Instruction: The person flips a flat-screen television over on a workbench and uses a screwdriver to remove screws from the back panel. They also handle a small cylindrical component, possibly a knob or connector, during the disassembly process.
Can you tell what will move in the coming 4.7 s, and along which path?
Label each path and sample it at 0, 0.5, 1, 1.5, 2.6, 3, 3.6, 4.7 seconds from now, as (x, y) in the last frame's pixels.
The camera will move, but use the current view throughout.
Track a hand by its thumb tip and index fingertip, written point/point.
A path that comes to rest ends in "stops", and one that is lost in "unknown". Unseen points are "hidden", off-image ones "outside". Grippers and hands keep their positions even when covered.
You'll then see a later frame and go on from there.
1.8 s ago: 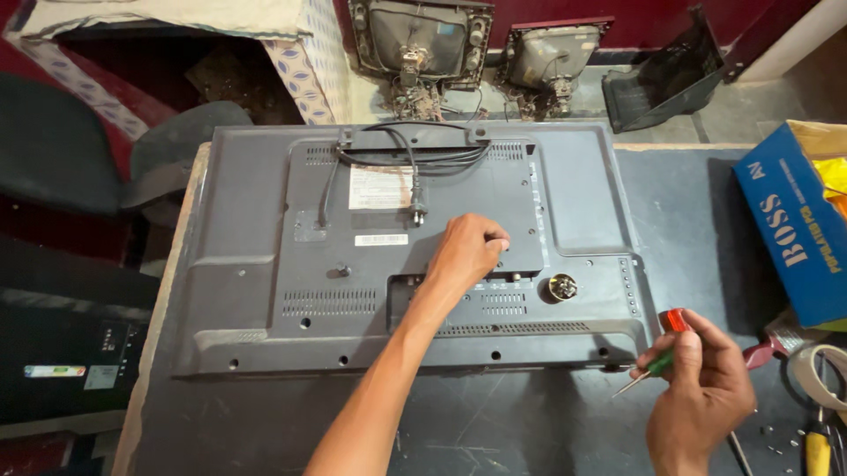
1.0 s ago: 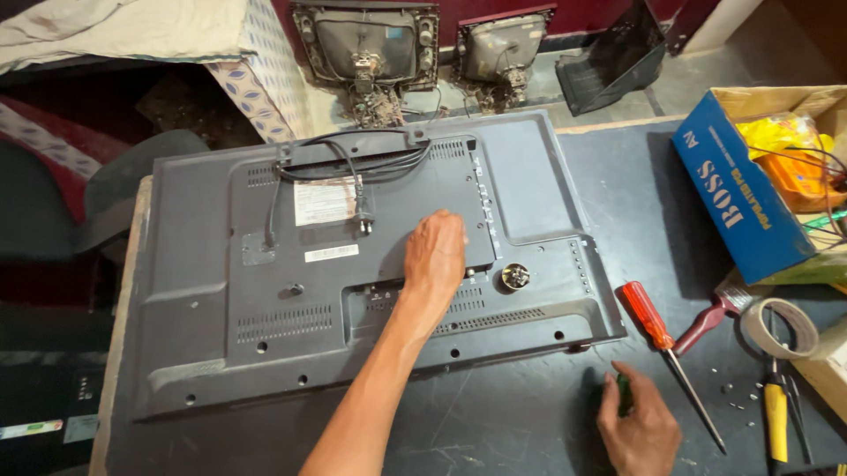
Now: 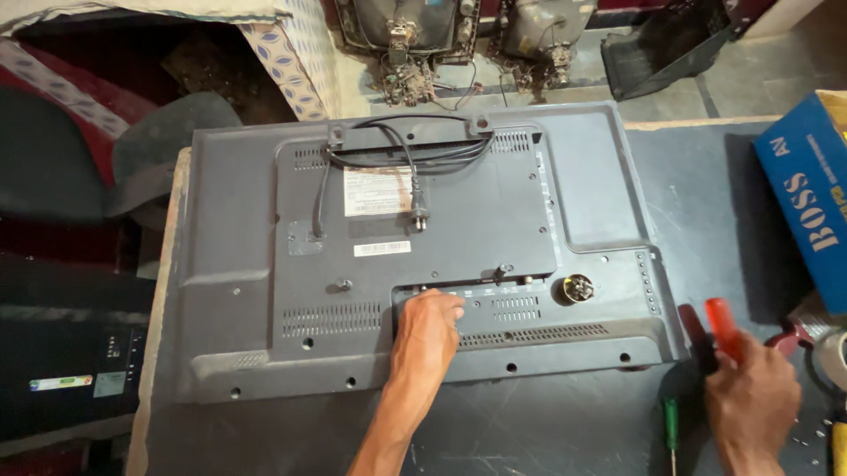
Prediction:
red-handled screwdriver: (725, 333) (839, 383) hidden hidden outside outside (489, 362) (496, 359)
left hand: (452, 311)/(461, 298) (464, 309)/(468, 305) (472, 312)/(477, 310) (475, 315)/(479, 309) (521, 385)/(452, 283) (520, 383)/(453, 283) (518, 388)/(455, 281) (515, 380)/(461, 287)
right hand: (728, 356)/(739, 346) (809, 365)/outside (689, 385)/outside (672, 391)/outside (588, 335)/(687, 314) (571, 331)/(655, 303) (482, 318)/(501, 257) (483, 308)/(513, 241)

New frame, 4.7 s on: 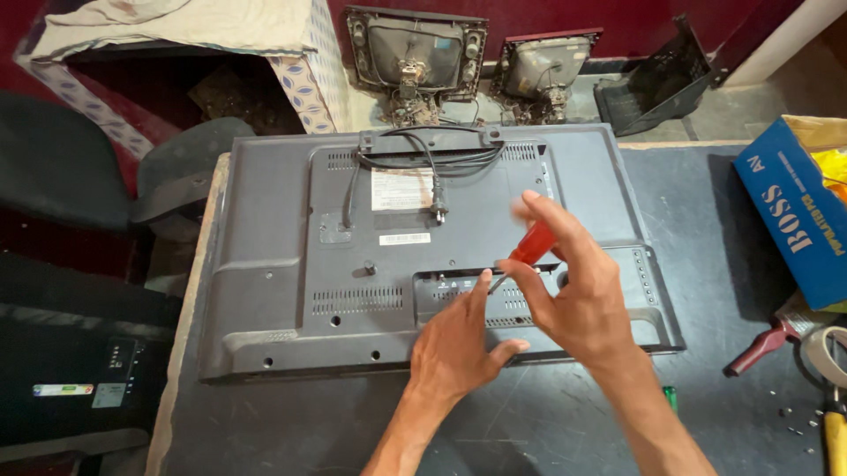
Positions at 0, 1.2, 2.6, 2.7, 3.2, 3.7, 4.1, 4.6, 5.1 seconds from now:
red-handled screwdriver: (528, 250) (519, 255) (521, 264) (515, 272) (522, 261) (601, 233) (602, 218) (593, 218) (594, 218)
left hand: (526, 349)/(476, 267) (523, 350)/(466, 259) (523, 348)/(465, 258) (522, 347)/(464, 256) (519, 348)/(464, 257) (510, 316)/(489, 253) (512, 284)/(536, 243) stops
right hand: (503, 263)/(531, 195) (501, 262)/(516, 205) (512, 278)/(523, 224) (505, 280)/(517, 228) (513, 274)/(526, 225) (584, 237)/(648, 181) (583, 221)/(642, 162) (574, 223)/(631, 164) (576, 223)/(627, 169)

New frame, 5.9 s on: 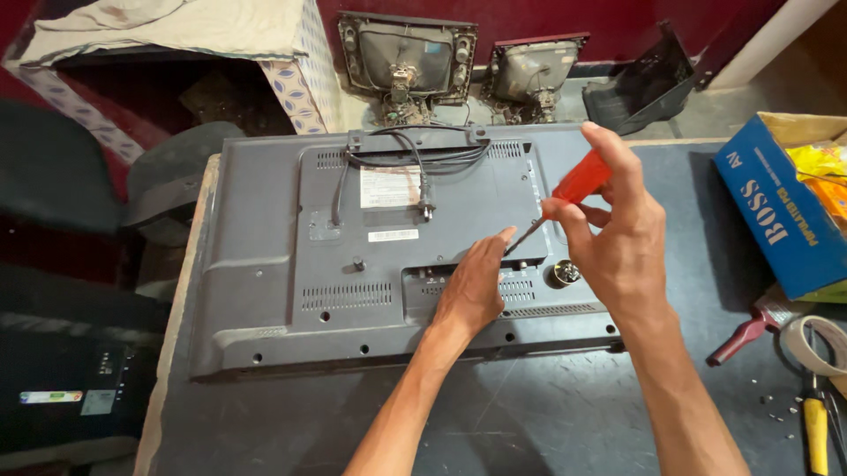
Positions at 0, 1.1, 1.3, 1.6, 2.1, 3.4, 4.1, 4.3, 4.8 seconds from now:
red-handled screwdriver: (568, 193) (572, 192) (559, 189) (553, 190) (543, 195) (555, 191) stops
right hand: (553, 202)/(592, 131) (556, 194)/(586, 136) (533, 196)/(569, 131) (526, 202)/(562, 131) (532, 205)/(551, 139) (534, 204)/(574, 135) (529, 205)/(562, 136) (541, 205)/(570, 140) (532, 206)/(564, 140)

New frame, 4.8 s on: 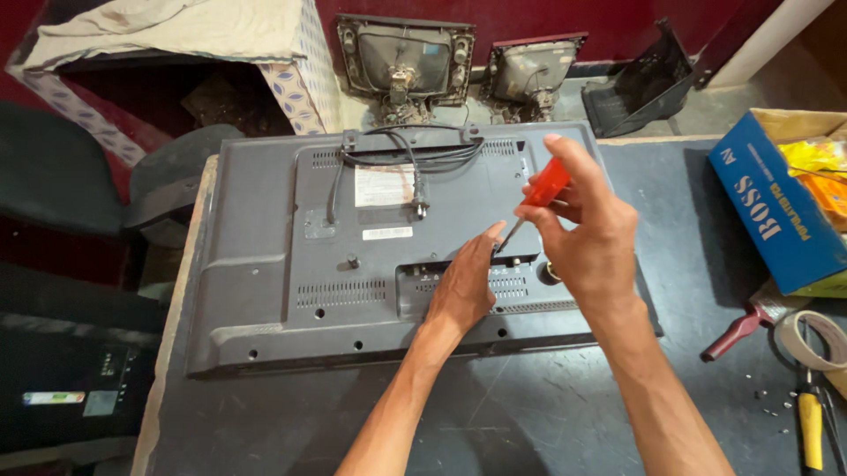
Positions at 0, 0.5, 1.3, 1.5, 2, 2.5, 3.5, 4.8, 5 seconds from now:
red-handled screwdriver: (540, 193) (540, 196) (556, 195) (556, 193) (721, 226) (816, 260) outside (807, 204) (816, 195)
left hand: (481, 285)/(501, 226) (479, 283)/(500, 225) (479, 285)/(498, 227) (477, 283)/(498, 225) (488, 254)/(491, 242) (558, 290)/(557, 258) (552, 289)/(563, 252) (536, 250)/(537, 223) (541, 216)/(549, 195)
right hand: (524, 205)/(552, 140) (523, 209)/(553, 146) (523, 206)/(569, 139) (534, 206)/(566, 142) (663, 222)/(780, 199) (722, 252)/outside (823, 261)/outside (760, 238)/outside (762, 234)/outside

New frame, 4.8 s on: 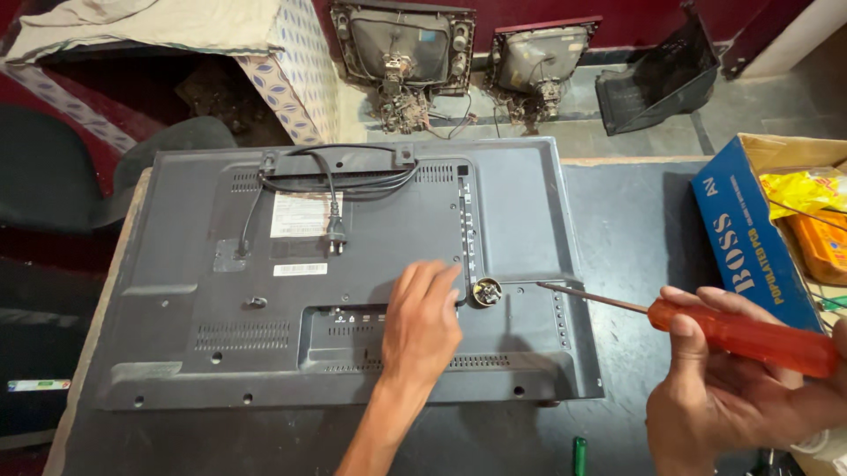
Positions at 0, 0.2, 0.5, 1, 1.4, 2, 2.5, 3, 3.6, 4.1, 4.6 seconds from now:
red-handled screwdriver: (695, 324) (703, 317) (719, 298) (708, 308) (673, 309) (603, 290) (550, 289) (545, 284) (524, 252) stops
left hand: (454, 295)/(456, 266) (476, 251)/(485, 228) (477, 248)/(477, 239) (482, 266)/(490, 237) (495, 311)/(496, 271) (499, 308)/(498, 282) (501, 309)/(495, 291) (496, 310)/(489, 272) stops
right hand: (687, 320)/(800, 330) (687, 319)/(808, 327) (692, 319)/(830, 327) (673, 326)/(801, 328) (663, 331)/(782, 333) (587, 313)/(639, 327) (549, 327)/(556, 296) (524, 314)/(521, 286) (514, 314)/(514, 289) (513, 302)/(509, 293) (508, 305)/(511, 293)

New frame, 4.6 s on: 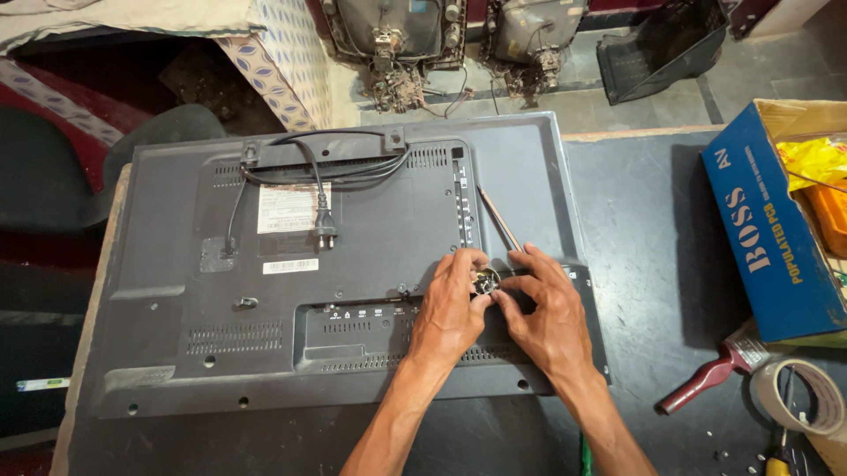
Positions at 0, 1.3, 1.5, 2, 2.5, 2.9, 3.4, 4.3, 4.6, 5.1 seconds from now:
red-handled screwdriver: (512, 239) (512, 239) (512, 239) (536, 288) (569, 196) (491, 183) (486, 183) (458, 187) stops
left hand: (488, 296)/(482, 259) (490, 301)/(482, 247) (499, 299)/(482, 246) (443, 242)/(461, 194) (440, 241)/(483, 183) (436, 238)/(477, 185) (439, 238)/(474, 185) (442, 237)/(474, 185) stops
right hand: (502, 295)/(505, 284) (483, 219)/(473, 213) (523, 225)/(516, 211) (554, 314)/(565, 287) (600, 147)/(619, 105) (540, 136)/(547, 78) (537, 137)/(542, 84) (490, 153)/(500, 70) (482, 156)/(487, 76) (473, 156)/(484, 65)

